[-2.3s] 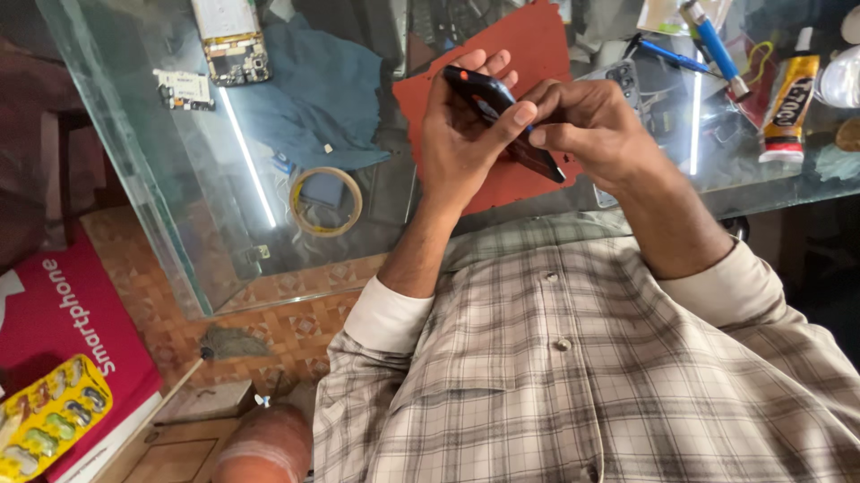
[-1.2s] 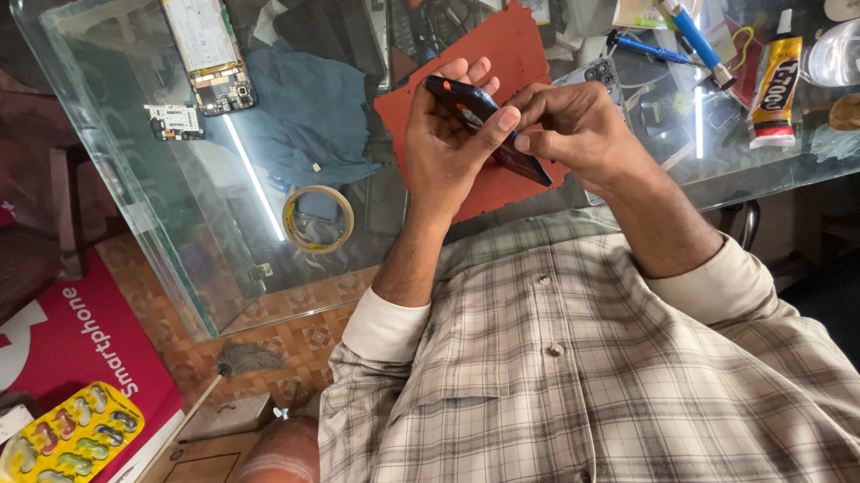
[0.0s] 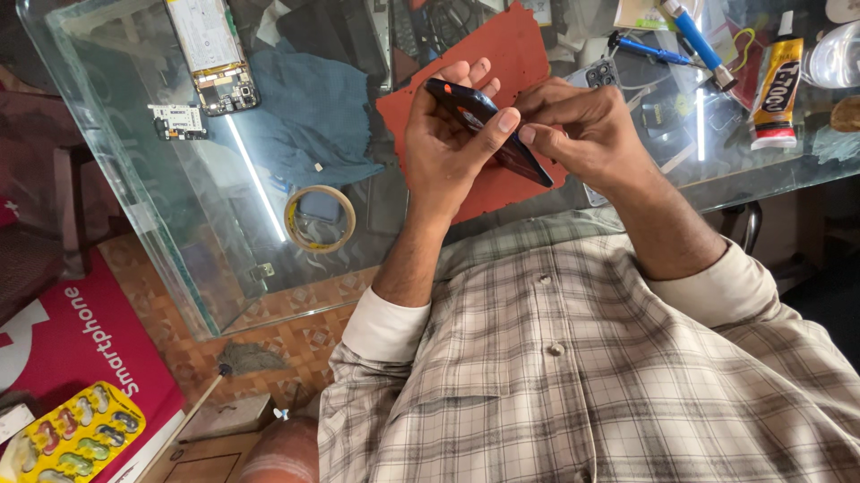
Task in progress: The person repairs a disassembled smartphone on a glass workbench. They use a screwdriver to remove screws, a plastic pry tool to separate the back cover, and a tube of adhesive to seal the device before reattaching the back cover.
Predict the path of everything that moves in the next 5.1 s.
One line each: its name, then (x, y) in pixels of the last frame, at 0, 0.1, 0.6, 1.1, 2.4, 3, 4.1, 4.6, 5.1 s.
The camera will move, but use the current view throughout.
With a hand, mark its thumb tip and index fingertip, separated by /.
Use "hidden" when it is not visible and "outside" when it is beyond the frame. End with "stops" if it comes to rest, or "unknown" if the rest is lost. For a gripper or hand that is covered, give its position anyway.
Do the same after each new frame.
dark blue smartphone body: (488, 130) (488, 129) (487, 127) (508, 137) (555, 146) (492, 171) (494, 155) stops
phone back cover: (599, 82) (599, 82) (599, 82) (599, 82) (599, 82) (599, 82) (636, 123) (665, 87) (820, 73)
left hand: (508, 118)/(466, 68) (506, 116)/(465, 67) (506, 116)/(467, 69) (512, 125)/(485, 69) (505, 178)/(523, 58) (466, 219)/(410, 130) (471, 213)/(424, 135) (472, 217)/(412, 128) (463, 207)/(414, 136)
right hand: (527, 133)/(521, 135) (525, 134)/(520, 134) (523, 134)/(518, 127) (565, 150)/(543, 115) (593, 233)/(622, 82) (539, 210)/(527, 101) (635, 139)/(662, 115) (729, 81)/(647, 64) outside/(825, 37)

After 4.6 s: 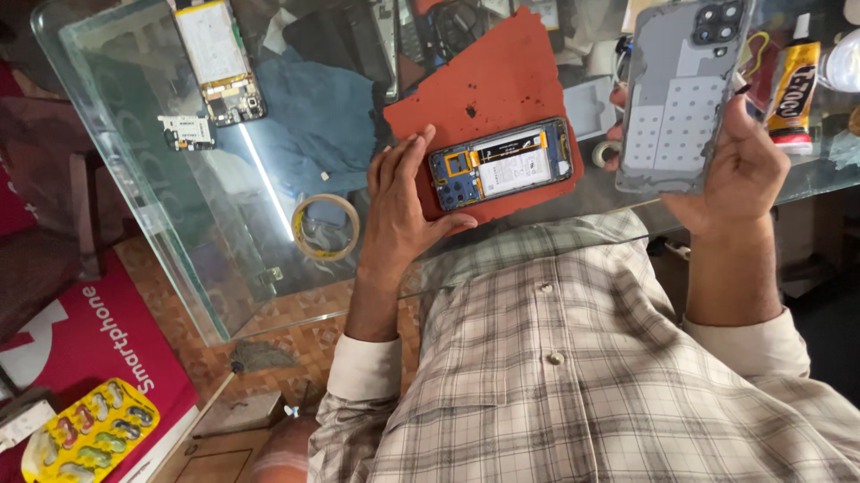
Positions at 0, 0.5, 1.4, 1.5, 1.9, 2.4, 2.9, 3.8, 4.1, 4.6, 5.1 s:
phone back cover: (679, 98) (842, 86) (505, 163) stops
left hand: (478, 227)/(419, 136) (469, 216)/(420, 145) (469, 223)/(428, 147) (470, 224)/(428, 146) (471, 224)/(429, 147) (464, 216)/(439, 158) (462, 212)/(440, 160) (446, 202)/(444, 166) (444, 184)/(442, 166) (469, 217)/(449, 177) (471, 203)/(463, 160)
right hand: (746, 95)/(660, 76) outside/(848, 50) (527, 200)/(490, 173) (528, 199)/(490, 172) (526, 197)/(489, 173) (525, 198)/(490, 172) (520, 196)/(487, 171) (507, 202)/(466, 190) (508, 198)/(466, 192) (516, 188)/(468, 190) (519, 208)/(481, 178)

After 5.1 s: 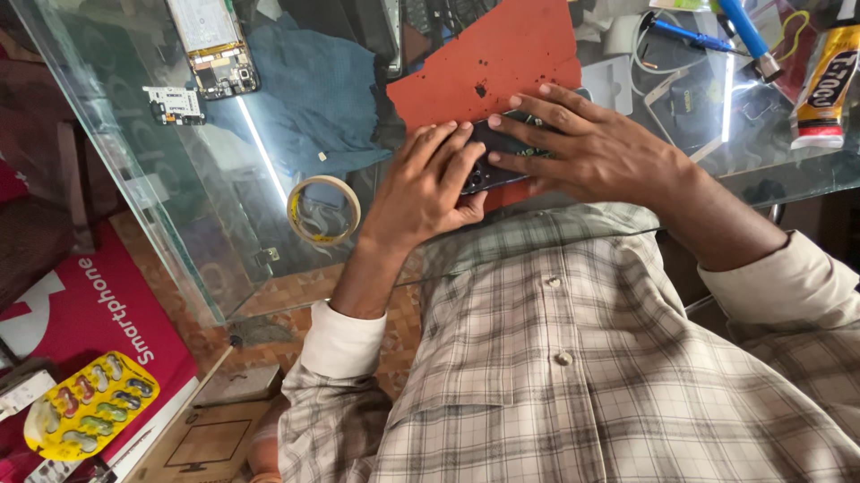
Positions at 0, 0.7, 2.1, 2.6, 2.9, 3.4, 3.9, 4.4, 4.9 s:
dark blue smartphone body: (516, 150) (512, 151) (534, 160) (545, 200) (540, 203) (537, 205) (493, 182) (520, 174) (533, 174)
phone back cover: (521, 141) (511, 137) (536, 145) (542, 186) (537, 193) (543, 196) (493, 173) (520, 166) (531, 167)
left hand: (480, 188)/(474, 143) (490, 159)/(500, 130) (512, 149)/(527, 116) (511, 191)/(548, 149) (538, 208)/(549, 162) (535, 209)/(536, 187) (426, 200)/(439, 162) (502, 195)/(507, 167) (496, 180)/(505, 158)
right hand: (531, 195)/(492, 162) (541, 152)/(524, 140) (558, 160)/(550, 157) (574, 188)/(583, 165) (559, 197)/(570, 177) (561, 193)/(575, 178) (531, 198)/(536, 166) (550, 172)/(536, 161) (547, 178)/(535, 156)

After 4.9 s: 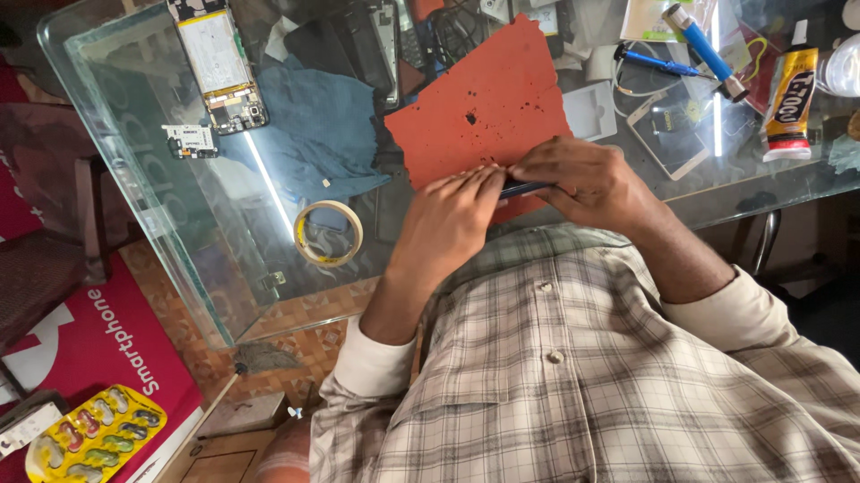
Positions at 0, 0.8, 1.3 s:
dark blue smartphone body: (521, 189) (530, 166) (485, 147)
phone back cover: (519, 182) (527, 162) hidden
left hand: (487, 196)/(493, 175) (498, 191)/(496, 177) (489, 172)/(483, 152)
right hand: (534, 193)/(521, 172) (549, 160)/(561, 134) (517, 185)/(516, 149)

